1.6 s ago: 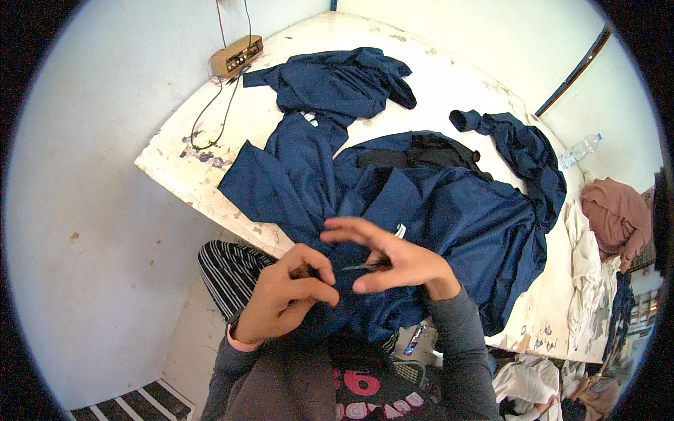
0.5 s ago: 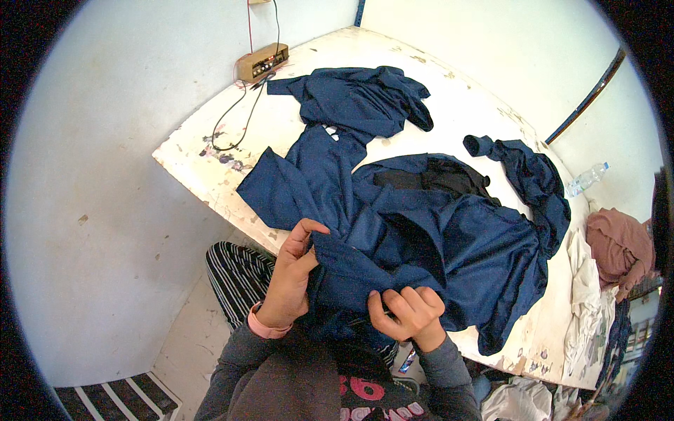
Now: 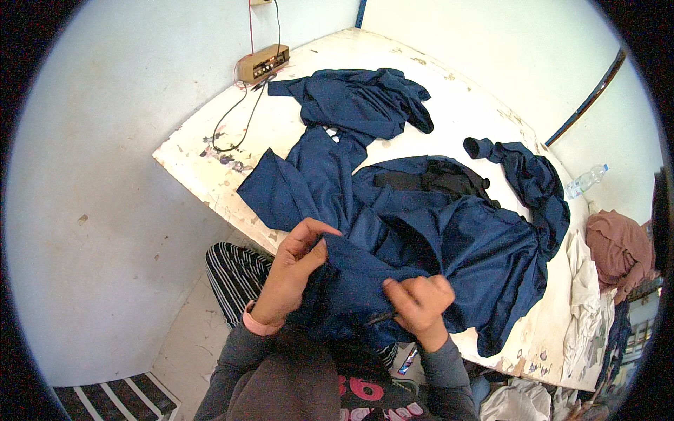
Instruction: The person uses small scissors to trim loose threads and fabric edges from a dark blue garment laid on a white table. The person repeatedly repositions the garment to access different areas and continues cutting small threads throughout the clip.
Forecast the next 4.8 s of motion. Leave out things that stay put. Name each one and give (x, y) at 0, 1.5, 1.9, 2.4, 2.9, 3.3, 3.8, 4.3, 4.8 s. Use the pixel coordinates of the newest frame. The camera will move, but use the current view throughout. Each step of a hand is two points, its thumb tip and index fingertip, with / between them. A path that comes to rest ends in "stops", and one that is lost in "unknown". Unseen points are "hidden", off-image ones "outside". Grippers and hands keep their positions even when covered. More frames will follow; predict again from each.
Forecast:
small thread snips: (381, 317) (530, 270) (526, 270) (487, 263) (409, 249) (397, 258) (370, 268) (408, 273) (400, 280)
dark blue shirt: (421, 253) (417, 229) (402, 225) (438, 228) (432, 231) (430, 232) (429, 235) (419, 240) (418, 240)
left hand: (336, 245)/(339, 236) (187, 195)/(188, 192) (185, 200)/(185, 197) (273, 209)/(258, 184) (332, 251)/(312, 211) (342, 266)/(316, 217) (342, 265)/(310, 214) (312, 282)/(291, 246) (351, 289)/(346, 270)
right hand: (391, 293)/(384, 281) (518, 275)/(513, 263) (515, 272)/(512, 263) (600, 189)/(608, 174) (383, 259)/(391, 228) (360, 251)/(362, 243) (355, 269)/(371, 262) (390, 271)/(409, 261) (386, 280)/(402, 269)

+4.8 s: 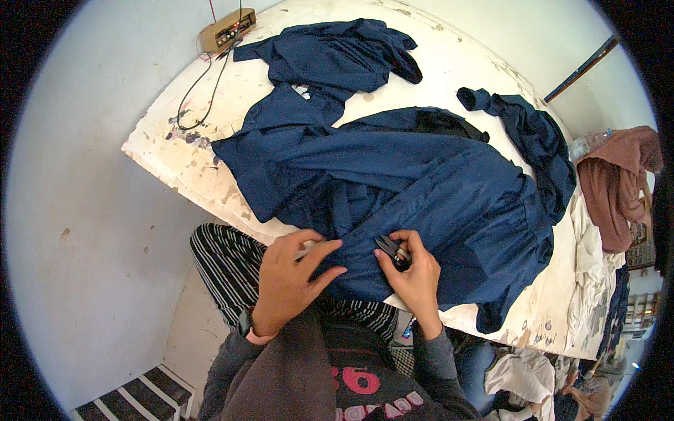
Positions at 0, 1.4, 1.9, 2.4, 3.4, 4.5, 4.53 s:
small thread snips: (393, 250) (589, 202) (496, 180) (484, 243) (314, 275) (453, 239) (449, 238)
dark blue shirt: (411, 205) (430, 190) (360, 156) (342, 157) (361, 170) (344, 161) (345, 160)
left hand: (336, 265)/(329, 246) (154, 185)/(177, 158) (189, 173)/(215, 154) (147, 208)/(178, 181) (229, 206)/(248, 209) (147, 123)/(152, 122) (148, 128)/(153, 126)
right hand: (377, 251)/(395, 238) (585, 191)/(592, 189) (468, 176)/(475, 170) (453, 237)/(453, 226) (304, 257)/(296, 234) (436, 237)/(446, 208) (434, 236)/(444, 208)

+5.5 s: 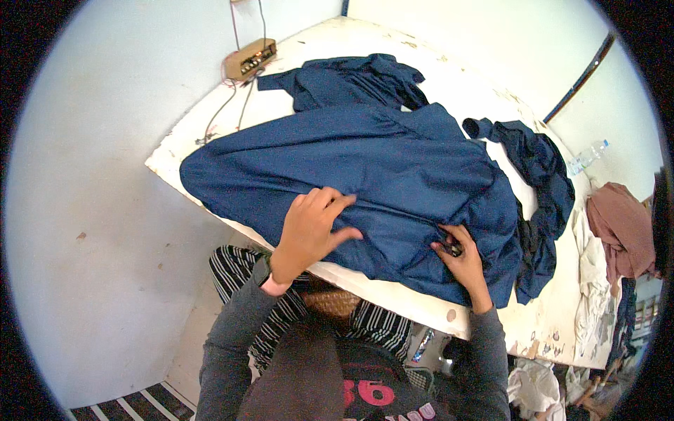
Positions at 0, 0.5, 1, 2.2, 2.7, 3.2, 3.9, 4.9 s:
small thread snips: (450, 247) (447, 250) (402, 305) (378, 320) (475, 252) hidden hidden hidden
dark blue shirt: (379, 189) (386, 196) (388, 201) (372, 209) (368, 205) (383, 220) (343, 276) hidden
left hand: (349, 224)/(345, 199) (171, 232)/(155, 215) (376, 301)/(378, 275) (363, 322)/(359, 273) (366, 371)/(393, 335) (335, 268)/(331, 224) (356, 370)/(396, 349) (329, 218)/(321, 190)
right hand: (432, 249)/(440, 229) (432, 248)/(438, 229) (395, 299)/(395, 284) (383, 319)/(384, 299) (438, 250)/(484, 212) (510, 374)/(480, 391) (403, 373)/(380, 346) (437, 398)/(440, 387)

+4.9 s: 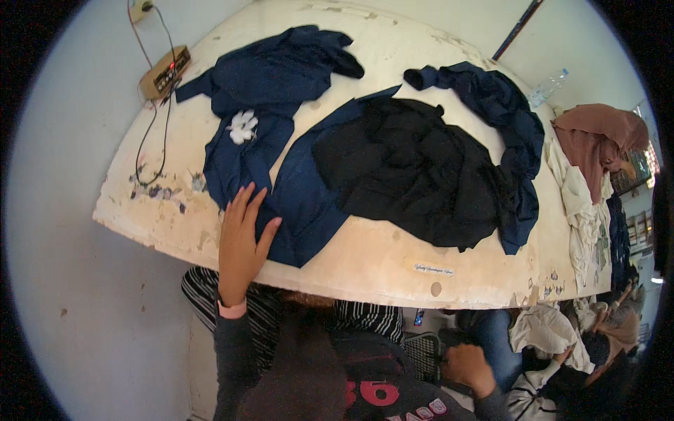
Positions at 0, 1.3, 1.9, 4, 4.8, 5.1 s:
small thread snips: hidden (442, 187) hidden hidden (454, 279) (396, 259)
dark blue shirt: (503, 108) (331, 164) (332, 168) outside (320, 172) (321, 166)
left hand: (276, 219)/(260, 191) (267, 233)/(238, 196) (150, 217)/(147, 192) unknown
right hand: (447, 368)/(446, 356) (431, 202)/(421, 165) (414, 121)/(414, 109) unknown

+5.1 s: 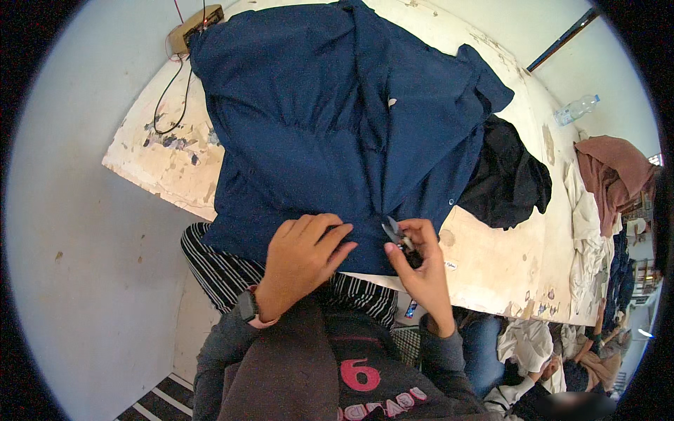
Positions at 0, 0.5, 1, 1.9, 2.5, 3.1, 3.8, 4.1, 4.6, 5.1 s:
small thread snips: (402, 242) (388, 246) (365, 245) (331, 231) (329, 234) (331, 225) (347, 233) (340, 226) (341, 228) (345, 232)
left hand: (347, 246)/(344, 224) (346, 222)/(341, 218) (346, 220)/(342, 218) (259, 181)/(275, 187) (283, 194)/(289, 190) (304, 217)/(296, 211) (314, 218)/(314, 209) (313, 213)/(308, 205) (229, 208)/(230, 206) (167, 245)/(156, 229)
right hand: (387, 246)/(400, 225) (373, 248)/(385, 238) (356, 241)/(370, 242) (324, 233)/(340, 230) (321, 234)/(335, 231) (325, 226)/(338, 226) (337, 231)/(351, 229) (333, 227)/(347, 225) (331, 230)/(346, 225) (337, 238)/(350, 226)

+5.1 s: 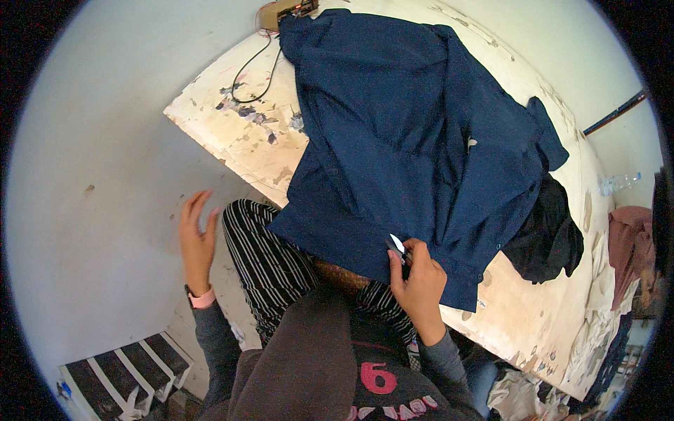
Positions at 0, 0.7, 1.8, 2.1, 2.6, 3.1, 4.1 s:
small thread snips: (400, 249) (401, 254) (310, 243) (359, 267) (365, 252) (349, 247) (345, 241)
left hand: (215, 212)/(208, 193) (278, 227)/(267, 233) (298, 263)/(288, 258) (297, 244)/(292, 231) (328, 250)/(328, 241) (313, 252)/(309, 245) (313, 237)/(314, 226)
right hand: (391, 253)/(406, 245) (389, 255)/(404, 244) (315, 249)/(316, 232) (348, 277)/(352, 247) (357, 262)/(368, 249) (350, 252)/(358, 249) (341, 244)/(354, 242)

